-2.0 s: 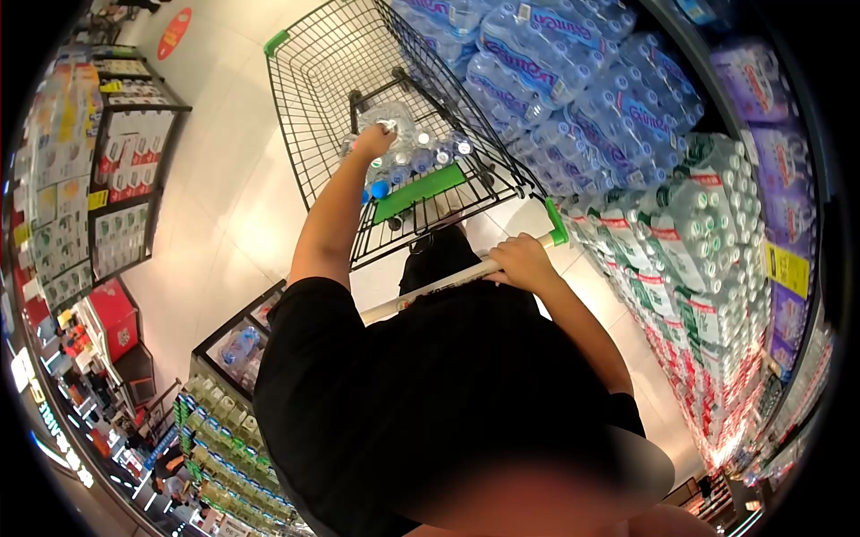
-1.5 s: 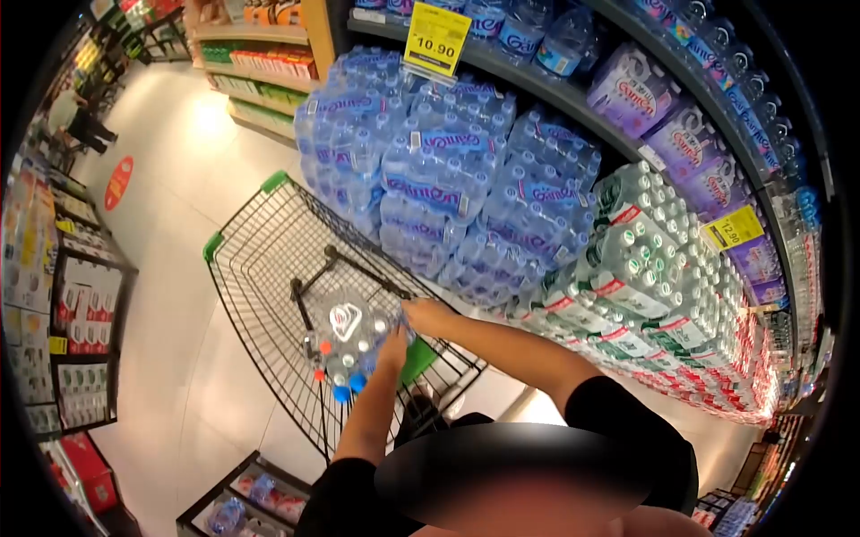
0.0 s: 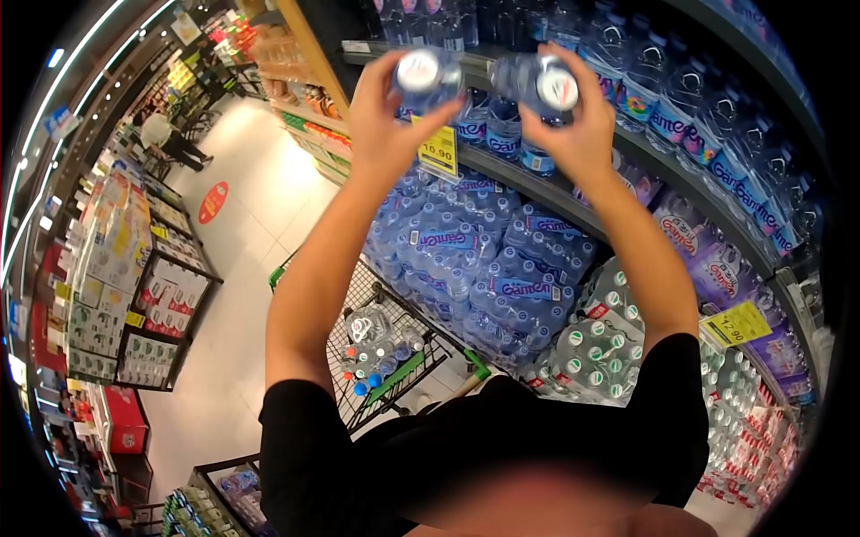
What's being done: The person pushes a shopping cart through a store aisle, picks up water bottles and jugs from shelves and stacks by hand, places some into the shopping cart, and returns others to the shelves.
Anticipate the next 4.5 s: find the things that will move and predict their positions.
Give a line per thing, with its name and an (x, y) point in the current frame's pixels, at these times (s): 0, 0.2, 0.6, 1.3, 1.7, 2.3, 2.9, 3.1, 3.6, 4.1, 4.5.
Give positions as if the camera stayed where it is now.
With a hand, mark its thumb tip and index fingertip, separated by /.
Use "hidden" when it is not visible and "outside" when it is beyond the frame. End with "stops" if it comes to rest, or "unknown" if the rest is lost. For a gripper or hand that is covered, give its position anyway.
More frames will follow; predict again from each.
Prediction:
blue-tinted bottle with white cap: (427, 81) (480, 20) (478, 24) hidden hidden hidden (473, 35) (473, 35) (473, 35) hidden hidden
blue-tinted bottle with white cap: (531, 83) (542, 12) (527, 31) hidden hidden hidden (500, 37) (500, 37) (500, 37) hidden hidden
blue Ganten water bottle: hidden hidden hidden (382, 358) (382, 358) (373, 355) (362, 350) (362, 340) (400, 170) (512, 20) (535, 37)
blue Ganten water bottle: hidden hidden hidden (397, 343) (397, 343) (389, 333) (377, 319) (419, 239) (566, 47) (567, 50) (573, 54)
left hand: (455, 112)/(411, 60) (508, 19)/outside outside unknown
right hand: (521, 107)/(547, 54) (530, 18)/outside outside unknown

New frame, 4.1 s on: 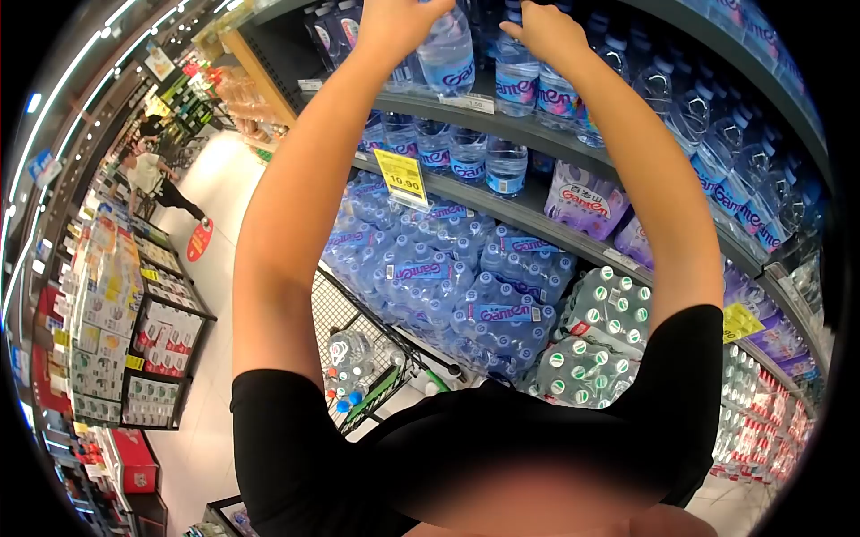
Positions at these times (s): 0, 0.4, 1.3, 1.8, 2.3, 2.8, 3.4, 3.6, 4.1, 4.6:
blue Ganten water bottle: (446, 51) (480, 60) hidden hidden hidden hidden hidden hidden hidden hidden
green-label water bottle: hidden hidden hidden (330, 381) hidden hidden (309, 388) (303, 379) (433, 514) outside
green-label water bottle: hidden hidden hidden (309, 363) hidden hidden (316, 371) (329, 364) (458, 521) outside
left hand: outside (491, 3)/outside (317, 247)/(305, 245) (342, 393)/(337, 391) (342, 372)/(335, 365) (333, 379)/(323, 365) (303, 391)/(304, 381) (286, 378)/(286, 366) (424, 506)/(431, 510) outside
right hand: (514, 28)/(532, 22) (649, 154)/(655, 134) (524, 340)/(519, 334) (324, 358)/(317, 352) (354, 374)/(351, 363) (321, 358)/(329, 350) (315, 384)/(307, 373) (322, 381)/(318, 362) (457, 533)/(466, 527) outside

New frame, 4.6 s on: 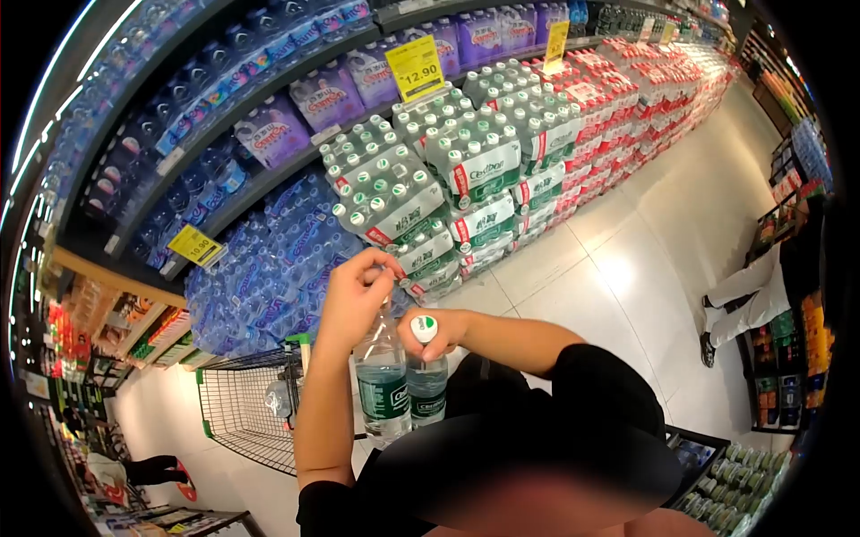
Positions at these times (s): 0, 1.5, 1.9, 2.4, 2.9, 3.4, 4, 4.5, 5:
wire shopping cart with green trim: (255, 409) (300, 415) (420, 392) (549, 314) (608, 253) (608, 253) (608, 253) (608, 253) (647, 257)
green-label water bottle: (382, 376) (696, 250) (723, 187) (680, 87) (658, 44) (613, 15) (583, 16) hidden hidden
green-label water bottle: (426, 376) (700, 287) (733, 212) (693, 100) (673, 53) (637, 17) (596, 14) (607, 19) hidden
left hand: (392, 275)/(395, 275) (361, 425)/(337, 428) (510, 369)/(492, 385) (592, 266)/(586, 283) (657, 98)/(649, 87) (624, 21)/(611, 11) (587, 26)/(578, 23) (687, 149)/(687, 154) (701, 193)/(701, 194)
right hand: (428, 363)/(423, 351) (734, 259)/(729, 260) (749, 192)/(745, 189) (699, 86)/(698, 91) (671, 45)/(671, 46) (636, 15)/(637, 14) (591, 12)/(588, 9) (608, 21)/(606, 11) (689, 124)/(687, 124)

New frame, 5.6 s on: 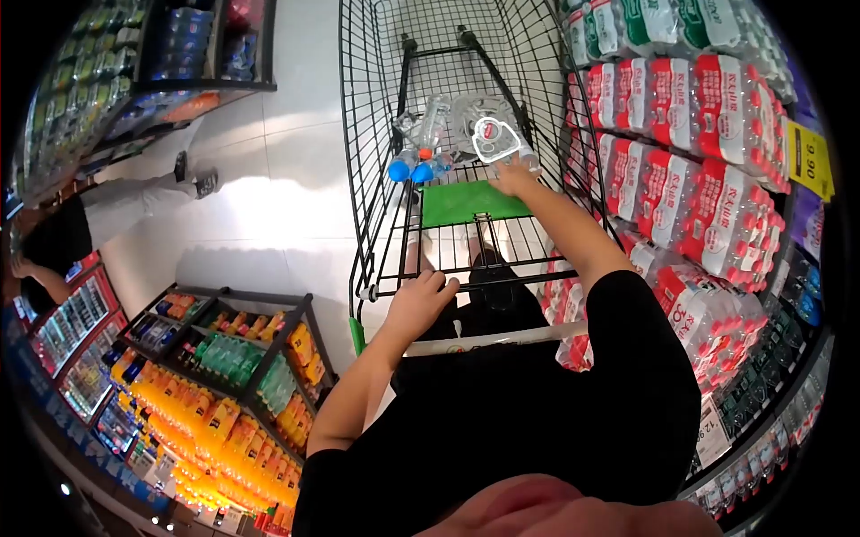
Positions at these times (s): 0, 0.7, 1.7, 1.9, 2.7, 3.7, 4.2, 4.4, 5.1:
wire shopping cart with green trim: (457, 148) (469, 177) (506, 191) stops
white-label clear water bottle: hidden hidden (506, 313) (513, 319) (522, 343) outside outside outside hidden
white-label clear water bottle: hidden (534, 189) (536, 294) (533, 304) (545, 342) outside outside outside hidden
left hand: (443, 297)/(452, 285) (437, 335)/(449, 324) (504, 308)/(533, 285) (508, 317)/(545, 298) (505, 345)/(542, 333) outside outside outside/(646, 536) (562, 460)/(566, 457)
right hand: (489, 187)/(497, 159) (516, 211)/(529, 194) (505, 323)/(518, 295) (514, 307)/(520, 309) (538, 346)/(540, 331) outside outside outside (611, 514)/(613, 511)

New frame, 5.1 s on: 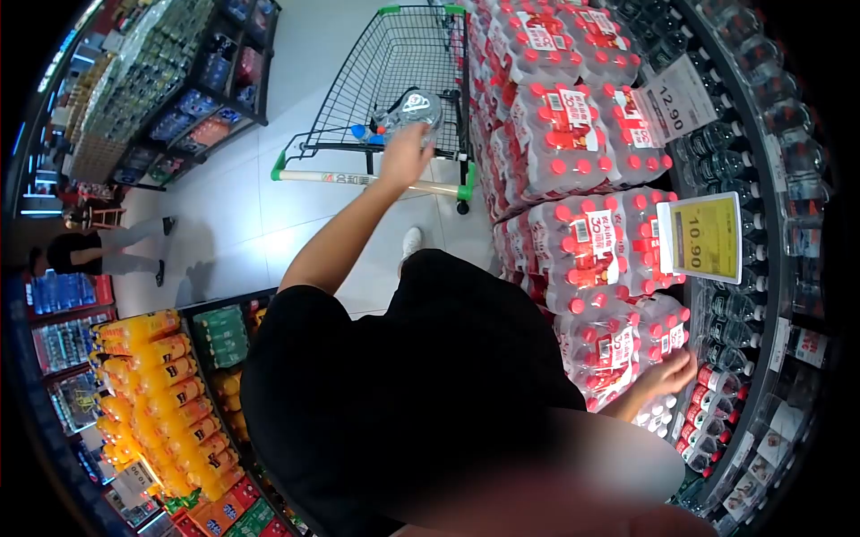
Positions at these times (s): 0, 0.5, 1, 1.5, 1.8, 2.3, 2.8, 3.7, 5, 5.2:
wire shopping cart with green trim: (396, 101) (358, 98) (356, 190) (359, 270) (359, 270) (359, 270) (359, 270) (348, 203) (309, 41) (315, 22)
clear bottle with bright blue cap: (363, 130) (363, 130) (363, 130) (373, 266) (362, 291) (353, 298) (374, 279) (357, 220) (320, 115) (311, 99)
clear bottle with bright blue cap: (380, 137) (380, 137) (380, 137) (380, 137) (394, 291) (415, 308) (404, 316) (546, 383) (463, 10) outside
left hand: (433, 143)/(427, 128) (376, 150)/(367, 158) (376, 264)/(368, 261) (363, 287)/(356, 268) (356, 298)/(353, 279) (350, 314)/(348, 295) (348, 311)/(348, 291) (339, 259)/(335, 238) (298, 79)/(293, 72) (298, 56)/(294, 50)
right hand: (688, 354)/(688, 348) (422, 184)/(427, 168) (416, 267)/(423, 252) (405, 317)/(411, 316) (417, 301)/(425, 290) (412, 326)/(421, 321) (404, 353)/(425, 340) (497, 388)/(525, 358) (435, 17)/(460, 10) outside

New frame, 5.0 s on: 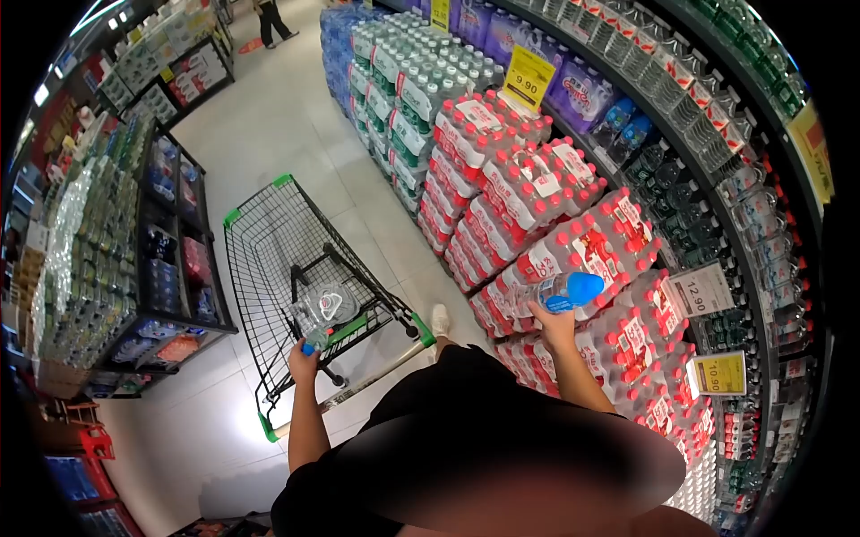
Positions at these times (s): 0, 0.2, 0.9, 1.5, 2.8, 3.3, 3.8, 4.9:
wire shopping cart with green trim: (309, 295) (302, 260) (267, 174) (297, 70) (297, 70) (290, 61) (273, 86) (355, 290)
clear bottle with bright blue cap: (316, 340) (301, 310) (270, 205) (274, 75) outside hidden hidden hidden
clear bottle with bright blue cap: (558, 293) (535, 223) (411, 89) outside outside hidden hidden hidden
left hand: (319, 352)/(304, 339) (303, 318)/(289, 305) (268, 207)/(260, 200) (280, 59)/(273, 52) outside (289, 85)/(285, 85) (290, 126)/(279, 118) (386, 378)/(380, 371)
right hand: (529, 307)/(547, 285) (511, 240)/(528, 221) (410, 96)/(420, 87) outside outside outside (322, 124)/(319, 105) (440, 362)/(442, 359)

